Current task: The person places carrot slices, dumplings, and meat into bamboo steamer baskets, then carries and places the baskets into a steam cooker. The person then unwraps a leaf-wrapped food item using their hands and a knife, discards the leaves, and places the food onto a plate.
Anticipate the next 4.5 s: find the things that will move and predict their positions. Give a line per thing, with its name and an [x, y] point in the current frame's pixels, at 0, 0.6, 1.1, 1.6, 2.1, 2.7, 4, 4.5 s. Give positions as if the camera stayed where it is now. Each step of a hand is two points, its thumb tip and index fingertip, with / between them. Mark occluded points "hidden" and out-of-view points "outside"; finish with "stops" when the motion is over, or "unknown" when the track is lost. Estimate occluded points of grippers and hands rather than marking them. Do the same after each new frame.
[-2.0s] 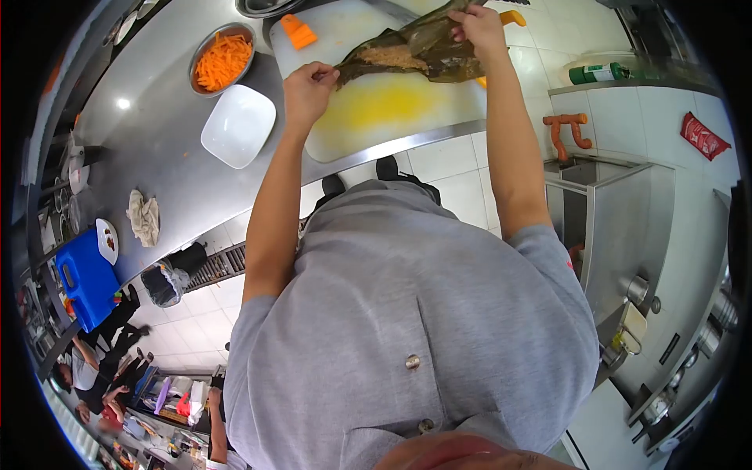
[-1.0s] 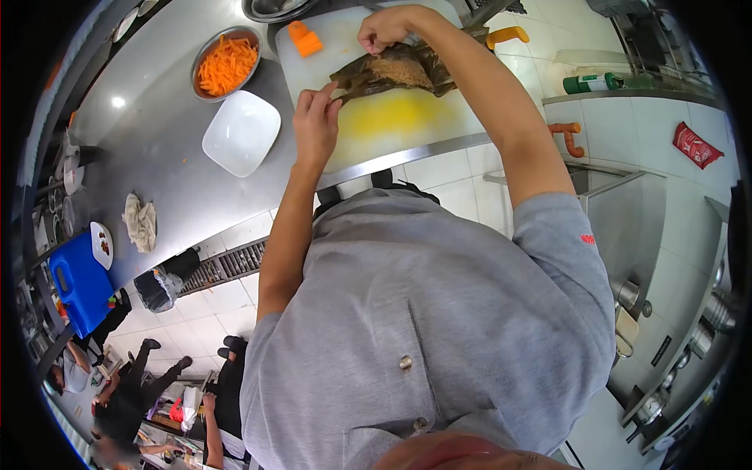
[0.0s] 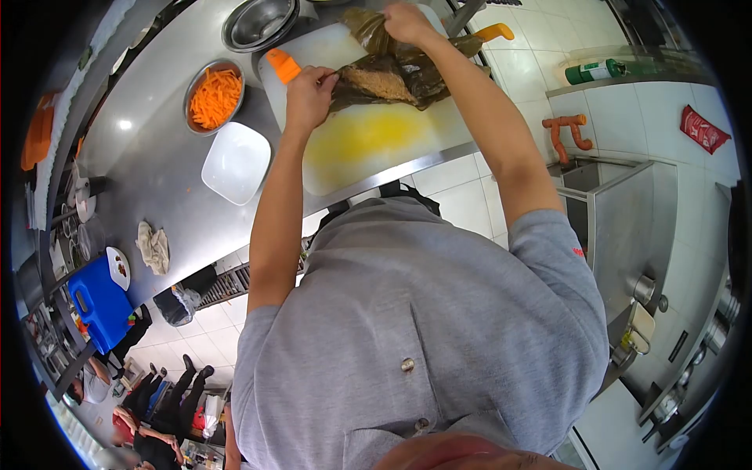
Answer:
brown sticky rice dumpling: [378, 82] [378, 82] [378, 82] [346, 114] stops
large green wrapping leaf: [394, 70] [396, 64] [398, 67] [366, 88] [354, 92] [418, 76] [418, 76] [380, 90]
left hand: [334, 78]/[332, 73] [335, 88]/[328, 79] [335, 96]/[333, 85] [310, 144]/[302, 135] [291, 123]/[288, 109] [255, 174]/[220, 147] [176, 269]/[174, 263] [384, 77]/[383, 59]
right hand: [389, 21]/[387, 15] [404, 26]/[403, 12] [436, 64]/[424, 45] [418, 65]/[408, 48] [370, 58]/[363, 46] [241, 154]/[243, 142] [329, 199]/[333, 189] [433, 96]/[437, 100]

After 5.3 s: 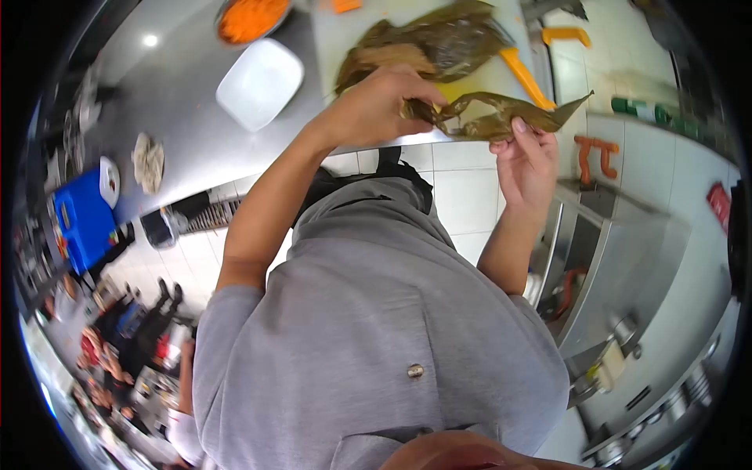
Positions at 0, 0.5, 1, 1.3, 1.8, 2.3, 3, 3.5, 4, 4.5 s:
large green wrapping leaf: [421, 45] [421, 45] [421, 45] [421, 45] [421, 45] [421, 47] [404, 50] [422, 46] [414, 53] [410, 55]
long torn leaf strip: [493, 116] [195, 241] [139, 236] hidden hidden hidden hidden hidden hidden hidden
left hand: [418, 129]/[441, 100] [179, 254]/[175, 242] [145, 246]/[135, 246] [182, 227]/[181, 220] [236, 165]/[242, 150] [322, 56]/[323, 62] [322, 25]/[317, 29] [369, 45]/[363, 37] [354, 77]/[342, 74] [340, 103]/[346, 96]
right hand: [518, 125]/[519, 113] [215, 207]/[215, 190] [208, 243]/[214, 233] [211, 243]/[223, 241] [385, 159]/[385, 157] [375, 93]/[374, 85] [379, 26]/[374, 21] [462, 4]/[465, 11] outside [488, 57]/[482, 41]

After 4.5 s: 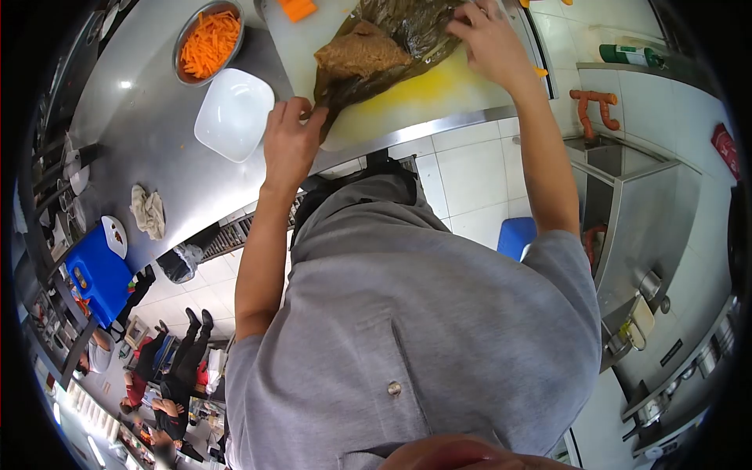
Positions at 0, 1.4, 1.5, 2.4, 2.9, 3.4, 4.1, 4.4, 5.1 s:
brown sticky rice dumpling: [361, 53] [354, 65] [354, 65] [354, 65] [354, 65] [354, 65] [354, 65] [354, 65] [390, 43]
large green wrapping leaf: [382, 49] [381, 29] [381, 29] [381, 29] [381, 29] [387, 23] [366, 51] [363, 47] [384, 30]
long knife with orange handle: [489, 28] [489, 28] [489, 28] [489, 28] [483, 21] [521, 55] [461, 54] [449, 39] [448, 55]
left hand: [319, 119]/[323, 110] [186, 292]/[182, 279] [183, 294]/[182, 286] [233, 256]/[235, 248] [291, 171]/[275, 146] [334, 113]/[335, 103] [342, 133]/[325, 133] [340, 127]/[345, 130] [353, 85]/[361, 86]
right hand: [465, 36]/[455, 19] [196, 275]/[192, 269] [189, 284]/[186, 272] [261, 262]/[263, 252] [516, 76]/[527, 53] [551, 110]/[553, 91] [531, 105]/[521, 77] [511, 72]/[495, 49] [505, 90]/[489, 64]

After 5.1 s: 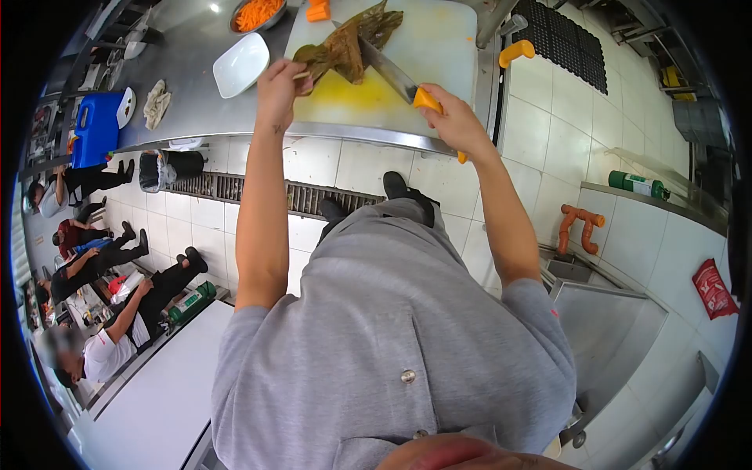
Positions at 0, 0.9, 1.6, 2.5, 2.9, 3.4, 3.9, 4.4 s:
large green wrapping leaf: [350, 42] [339, 49] [330, 55] [331, 73] [327, 77] [335, 70] stops
long knife with orange handle: [399, 80] [392, 76] [406, 78] [409, 74] [422, 67] [361, 85] [346, 98] [347, 99]
left hand: [300, 66]/[304, 69] [309, 68]/[308, 74] [304, 81]/[306, 78] [286, 112]/[286, 117] [279, 110]/[281, 113] [281, 110]/[283, 113] [280, 109]/[280, 113] [272, 114]/[273, 116]
right hand: [423, 111]/[423, 90] [416, 109]/[415, 87] [423, 106]/[427, 88] [424, 98]/[426, 83] [433, 106]/[436, 77] [369, 130]/[361, 91] [369, 138]/[357, 105] [369, 140]/[354, 107]

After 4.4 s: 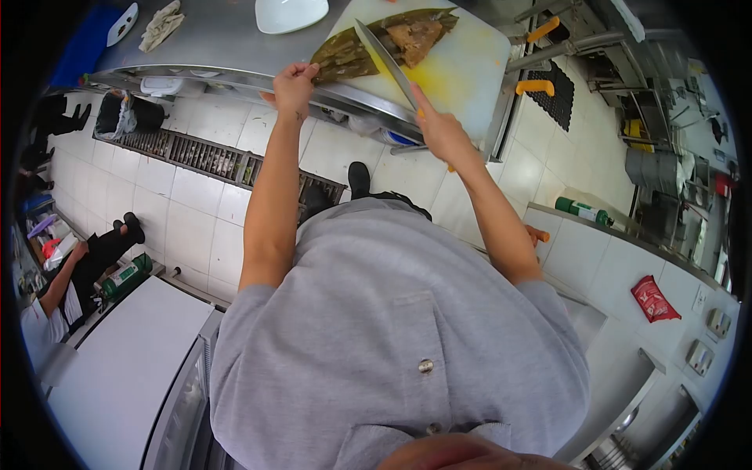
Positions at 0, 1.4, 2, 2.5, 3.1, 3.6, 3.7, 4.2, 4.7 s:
large green wrapping leaf: [382, 45] [419, 27] [428, 35] [421, 35] [412, 44] [413, 44] [412, 43] [405, 31] [405, 31]
small cut leaf tip: hidden hidden hidden hidden [443, 22] [462, 55] [464, 56] [463, 55] [473, 58]
long knife with orange handle: [399, 76] [516, 130] [481, 113] [470, 82] [462, 62] [498, 101] [492, 102] [487, 125] [525, 144]
left hand: [316, 65]/[314, 67] [479, 54]/[484, 45] [428, 33]/[429, 23] [423, 31]/[426, 18] [422, 29]/[417, 15] [422, 30]/[415, 15] [420, 30]/[413, 15] [437, 56]/[439, 51] [459, 82]/[456, 77]
right hand: [419, 119]/[415, 86] [509, 168]/[523, 148] [489, 154]/[494, 129] [483, 111]/[486, 86] [472, 100]/[471, 70] [502, 145]/[509, 116] [499, 149]/[507, 119] [495, 168]/[499, 145] [520, 185]/[532, 165]

